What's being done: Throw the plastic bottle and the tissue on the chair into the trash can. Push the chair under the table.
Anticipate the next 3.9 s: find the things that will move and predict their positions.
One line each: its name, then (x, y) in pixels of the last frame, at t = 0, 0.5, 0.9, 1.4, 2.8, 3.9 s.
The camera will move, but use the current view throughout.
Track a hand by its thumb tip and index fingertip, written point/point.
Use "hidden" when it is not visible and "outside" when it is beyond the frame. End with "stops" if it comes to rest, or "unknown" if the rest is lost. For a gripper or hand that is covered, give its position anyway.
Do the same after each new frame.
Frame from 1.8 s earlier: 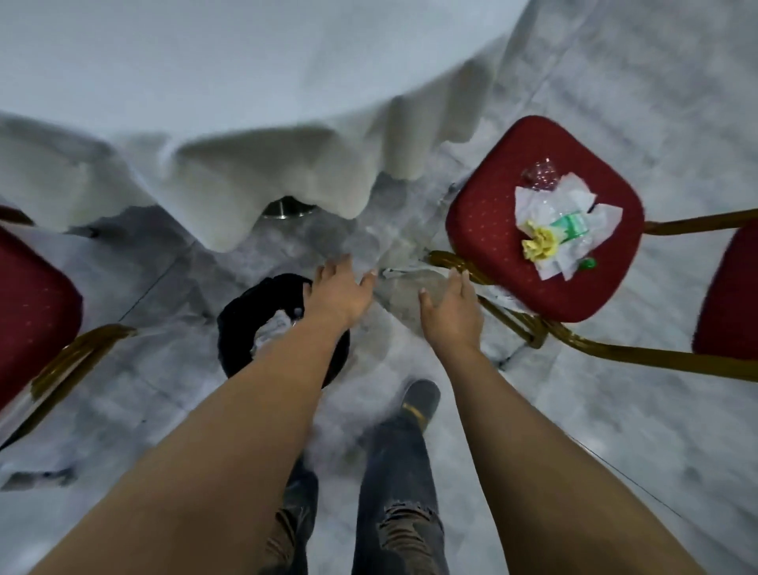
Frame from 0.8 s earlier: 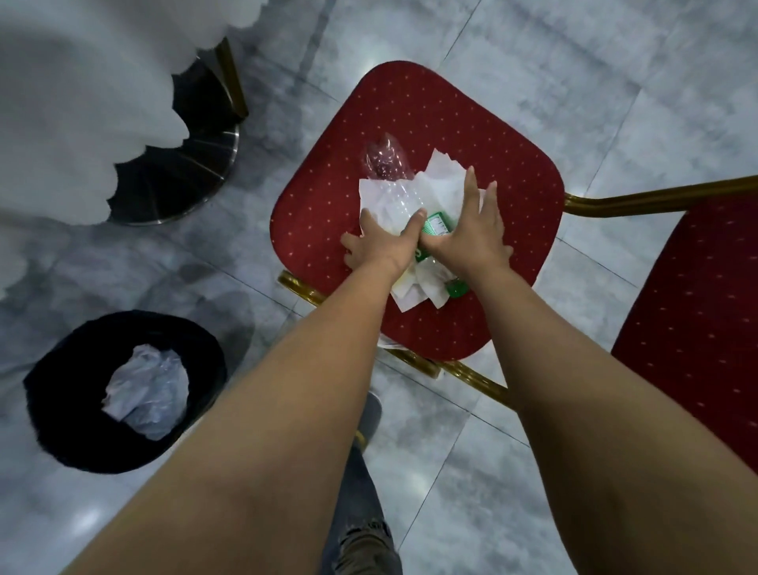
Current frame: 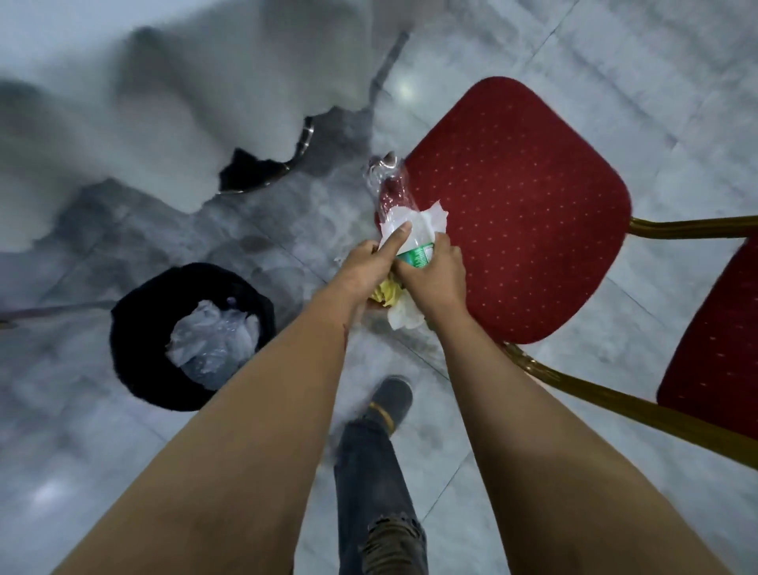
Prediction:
plastic bottle and crumpled tissues: (407, 241) (178, 337) (193, 348) (184, 349) stops
left hand: (409, 222)/(405, 253) (125, 320)/(159, 340) (135, 323)/(160, 339) (98, 353)/(115, 345) unknown
right hand: (389, 259)/(424, 241) (134, 363)/(185, 334) (169, 347)/(219, 327) (160, 369)/(200, 332) unknown

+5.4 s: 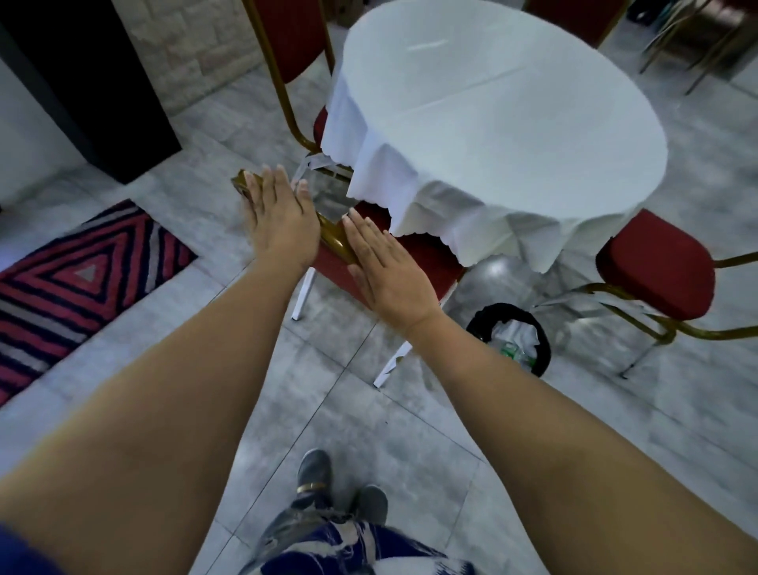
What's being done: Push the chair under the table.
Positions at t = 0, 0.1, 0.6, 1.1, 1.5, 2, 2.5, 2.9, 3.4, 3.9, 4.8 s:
red chair with gold frame: (373, 255) (371, 252) (366, 243) (364, 245) (354, 258) stops
left hand: (297, 183)/(271, 168) (307, 177)/(281, 162) (325, 162)/(297, 148) (345, 165)/(314, 141) (476, 214)/(458, 179) (715, 331)/(687, 300) outside outside outside outside outside
right hand: (352, 262)/(353, 221) (360, 253)/(361, 212) (371, 241)/(381, 195) (381, 245)/(400, 201) (532, 281)/(553, 256) outside outside outside outside outside outside

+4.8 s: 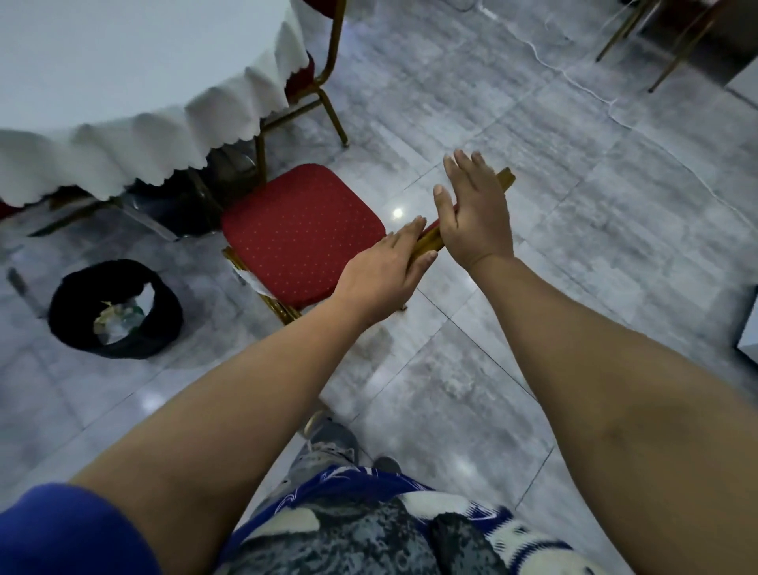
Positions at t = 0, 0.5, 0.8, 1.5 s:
red chair with gold frame: (332, 243) (294, 197) (276, 184) (295, 177)
left hand: (432, 249)/(420, 213) (338, 154)/(329, 124) (295, 120)/(287, 94) (262, 91)/(255, 74)
right hand: (441, 185)/(449, 159) (343, 99)/(355, 75) (299, 68)/(312, 43) (266, 64)/(271, 44)

